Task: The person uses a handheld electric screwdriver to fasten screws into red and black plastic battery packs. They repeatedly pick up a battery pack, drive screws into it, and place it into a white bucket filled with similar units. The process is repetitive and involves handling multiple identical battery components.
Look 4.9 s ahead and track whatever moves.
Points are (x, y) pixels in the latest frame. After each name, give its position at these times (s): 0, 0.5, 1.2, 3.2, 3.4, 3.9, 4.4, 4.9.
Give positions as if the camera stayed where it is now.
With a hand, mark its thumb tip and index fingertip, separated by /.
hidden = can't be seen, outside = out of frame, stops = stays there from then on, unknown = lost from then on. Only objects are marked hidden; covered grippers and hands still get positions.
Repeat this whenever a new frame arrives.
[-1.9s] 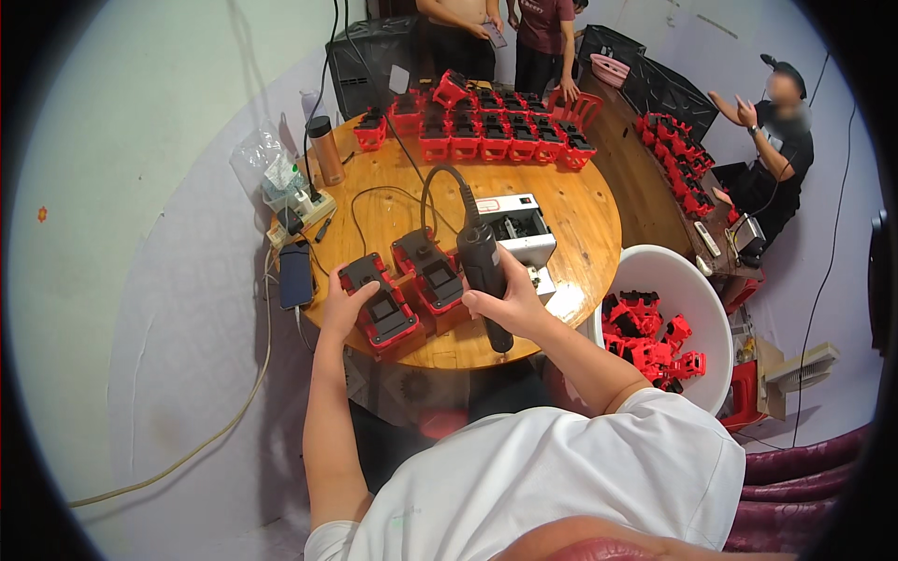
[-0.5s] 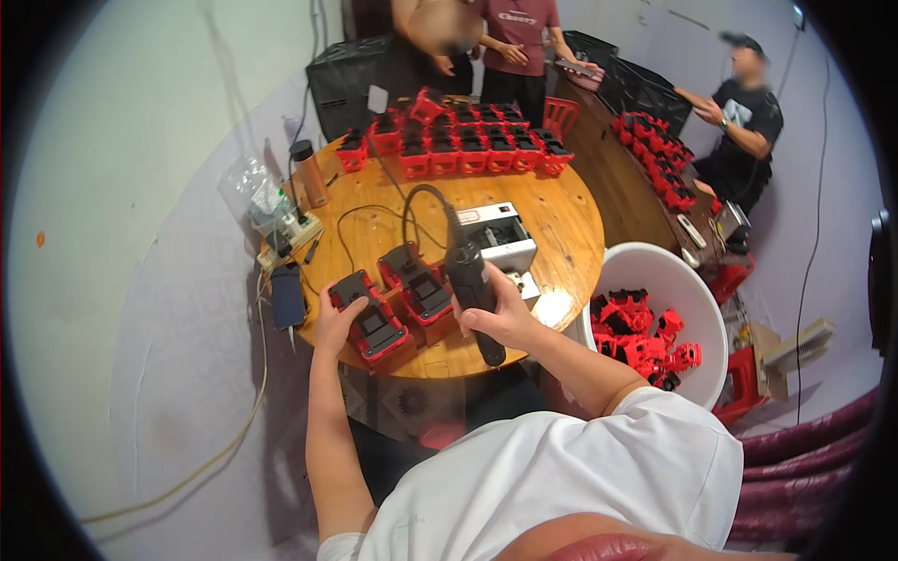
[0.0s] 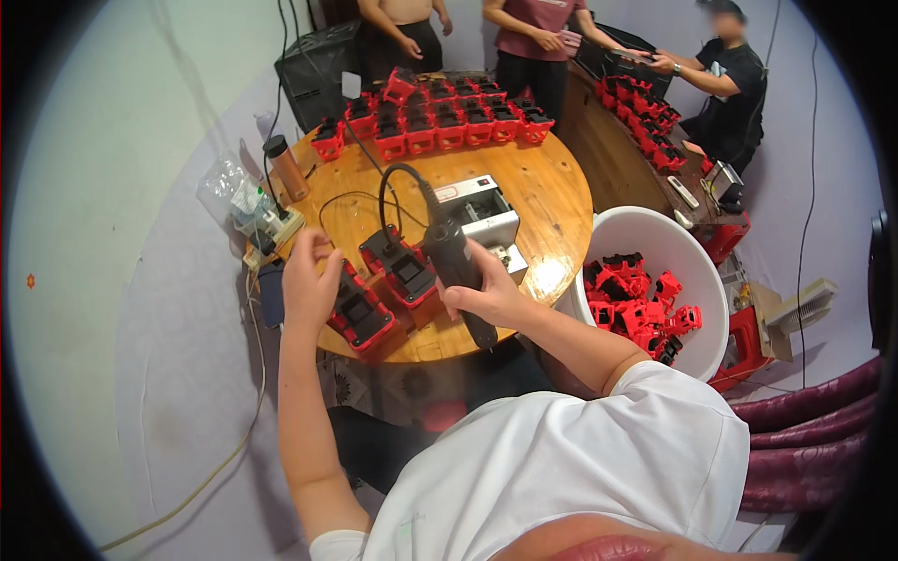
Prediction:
black electric screwdriver: (457, 278) (478, 259) hidden (500, 243) (466, 240) (301, 254) (292, 212) (271, 199)
left hand: (344, 254)/(325, 234) (428, 222)/(441, 219) (655, 357)/(711, 360) (346, 283)/(314, 271) (339, 289)/(312, 276) (356, 289)/(325, 276) stops
right hand: (440, 294)/(434, 258) (461, 290)/(453, 248) (474, 303)/(460, 265) (480, 205)/(497, 191) (438, 175)/(451, 164) (271, 198)/(284, 180) (260, 220)/(273, 188) (256, 231)/(271, 191)

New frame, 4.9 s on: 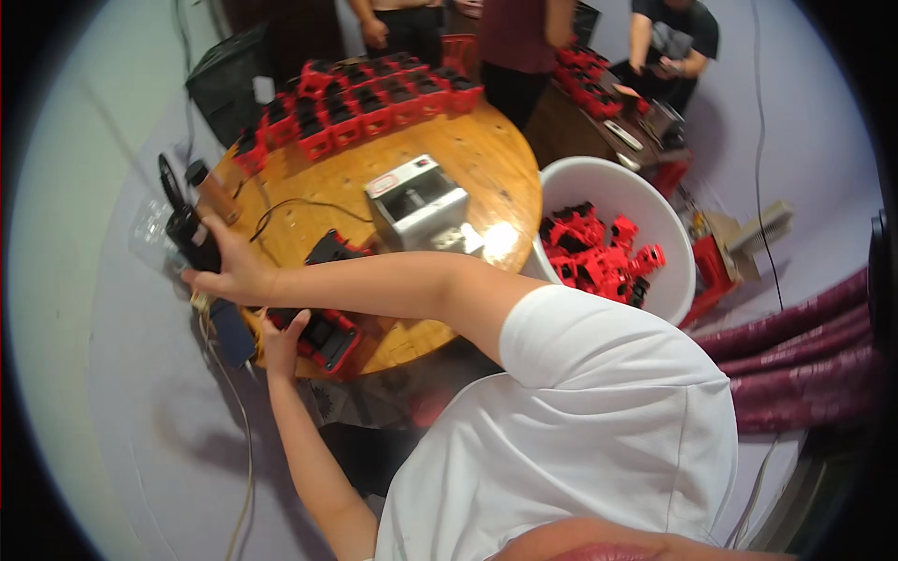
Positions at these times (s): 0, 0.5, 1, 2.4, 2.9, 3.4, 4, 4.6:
black electric screwdriver: (196, 244) (467, 236) (413, 248) (358, 279) (344, 270) (347, 261) (329, 246) (380, 179)
red and black battery pack: (320, 334) (320, 334) (320, 334) (318, 363) (295, 324) (333, 311) (645, 187) hidden
left hand: (306, 312)/(277, 300) (299, 288)/(259, 269) (305, 255)/(284, 248) (334, 311)/(330, 324) (305, 292)/(312, 303) (340, 239)/(341, 248) (601, 161)/(569, 139) (217, 342)/(209, 342)
right hand: (190, 284)/(194, 235) (426, 187)/(441, 162) (378, 230)/(380, 208) (336, 293)/(335, 263) (323, 278)/(327, 270) (330, 261)/(335, 261) (325, 282)/(320, 269) (383, 136)/(347, 160)

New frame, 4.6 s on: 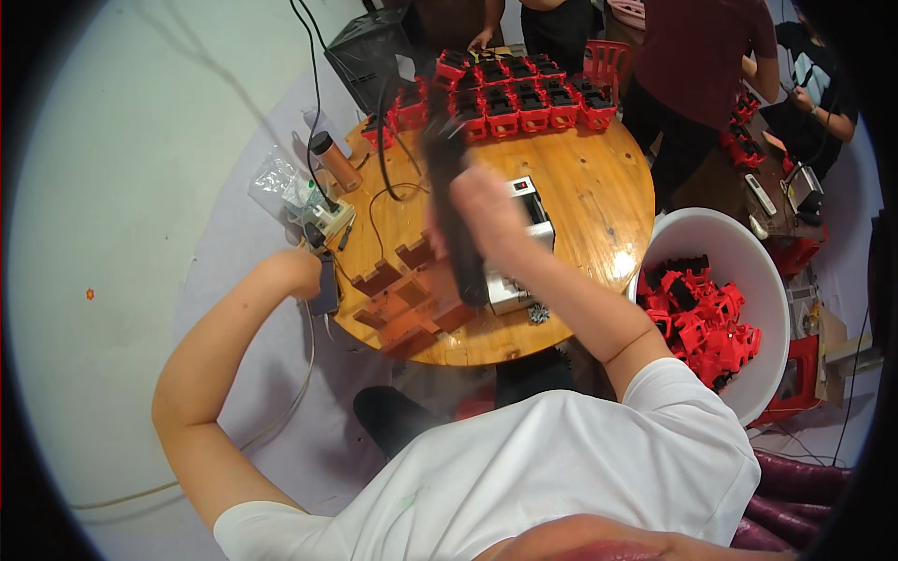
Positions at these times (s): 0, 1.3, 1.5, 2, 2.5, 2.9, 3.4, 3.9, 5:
black electric screwdriver: (453, 208) (641, 152) (639, 158) (641, 170) (627, 169) (633, 173) (636, 172) (632, 192) (586, 259)
red and black battery pack: (452, 66) (443, 66) (437, 62) (404, 147) (404, 142) (407, 136) (403, 135) (335, 188) (374, 268)
red and black battery pack: (450, 121) (450, 121) (450, 121) (450, 121) (438, 127) (441, 132) (440, 136) (382, 180) (434, 264)
left hand: (307, 288)/(302, 285) (442, 81)/(444, 76) (437, 77)/(437, 74) (399, 167)/(402, 149) (440, 149)/(433, 124) (435, 161)/(422, 134) (438, 161)/(429, 140) (378, 218)/(360, 190) (445, 305)/(424, 266)
right hand: (456, 169)/(431, 180) (685, 157)/(639, 130) (698, 168)/(636, 135) (704, 174)/(637, 134) (683, 170)/(621, 141) (684, 176)/(628, 149) (680, 175)/(629, 146) (698, 197)/(624, 144) (650, 251)/(554, 212)

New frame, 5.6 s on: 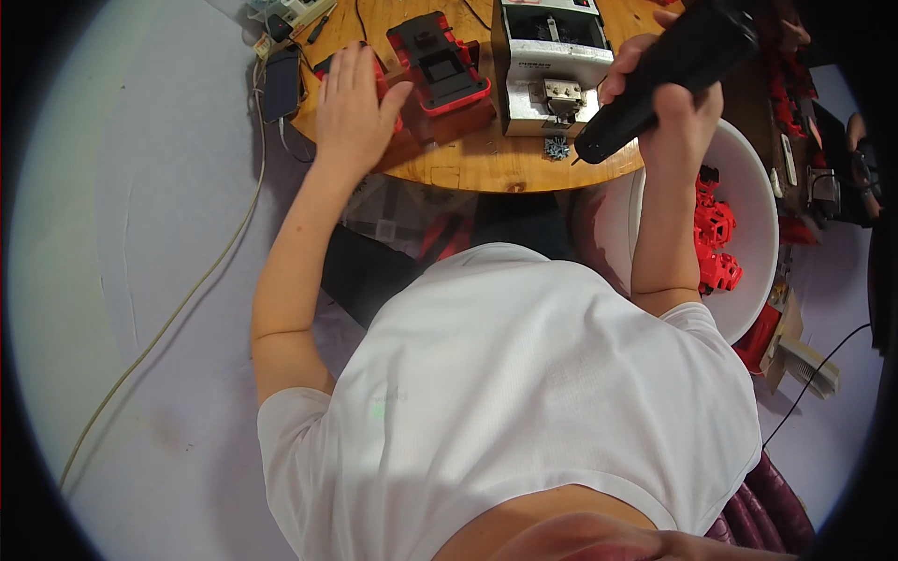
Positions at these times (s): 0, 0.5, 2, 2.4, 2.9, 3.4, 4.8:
black electric screwdriver: (666, 77) (621, 76) (598, 90) (599, 81) (617, 72) (600, 85) (493, 62)
red and black battery pack: (358, 84) (368, 110) stops
left hand: (406, 89)/(369, 50) (473, 56)/(450, 13) (377, 44)/(363, 34) (383, 49)/(361, 34) (383, 52)/(361, 46) (384, 43)/(367, 34) (383, 48)/(396, 24)
right hand: (677, 95)/(654, 16) (601, 42)/(619, 25) (607, 26)/(633, 21) (613, 25)/(633, 18) (621, 27)/(642, 18) (594, 32)/(625, 24) outside

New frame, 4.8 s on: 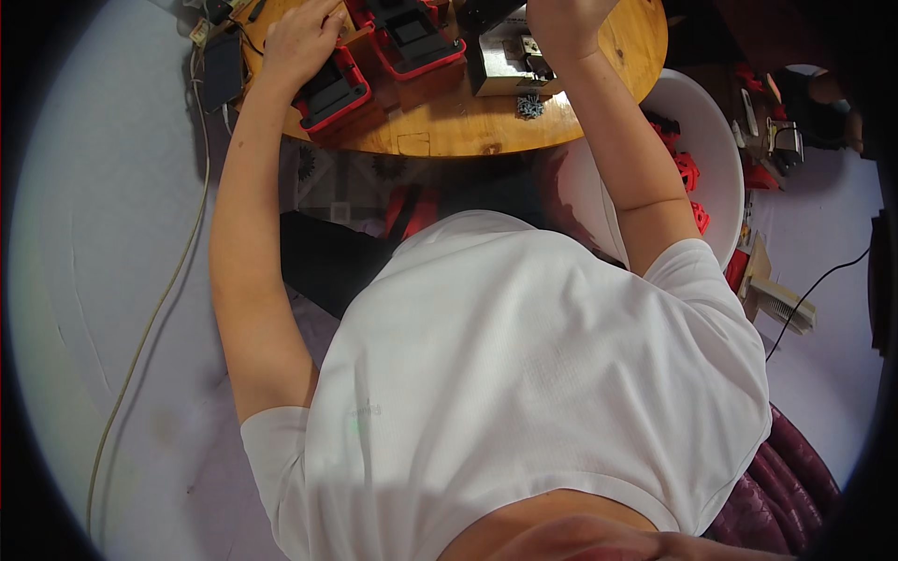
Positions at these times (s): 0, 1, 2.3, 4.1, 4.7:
black electric screwdriver: (488, 11) (462, 12) (588, 44) (516, 35) (388, 41)
right hand: outside outside (581, 2)/outside outside outside

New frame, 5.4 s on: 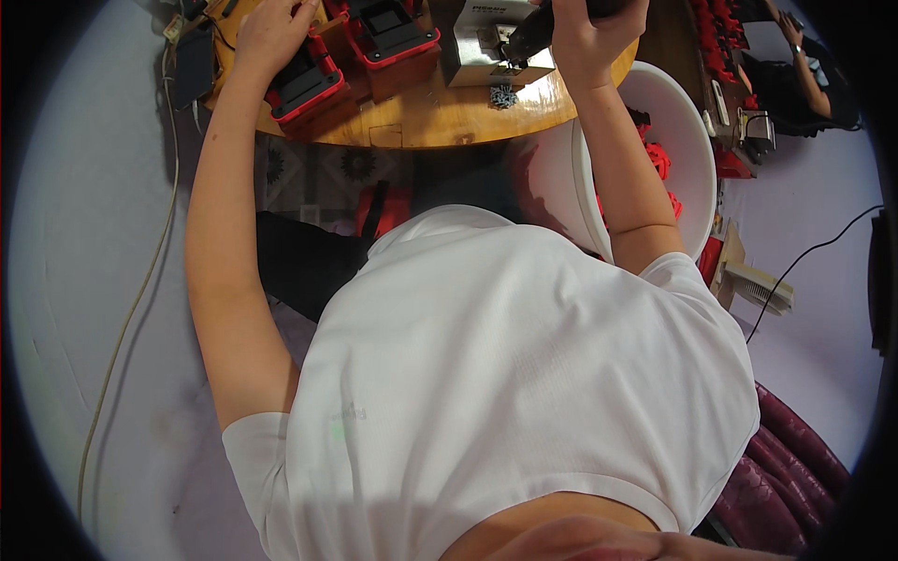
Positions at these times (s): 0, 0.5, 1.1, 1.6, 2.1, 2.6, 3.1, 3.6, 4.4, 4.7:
black electric screwdriver: (544, 24) (497, 27) (319, 40) (367, 33) (543, 29) (373, 30) (235, 82) (323, 46) (536, 30) outside
left hand: (308, 2)/outside (308, 0)/outside outside outside outside outside outside outside stops
right hand: outside outside outside outside outside outside (182, 27)/outside outside outside outside

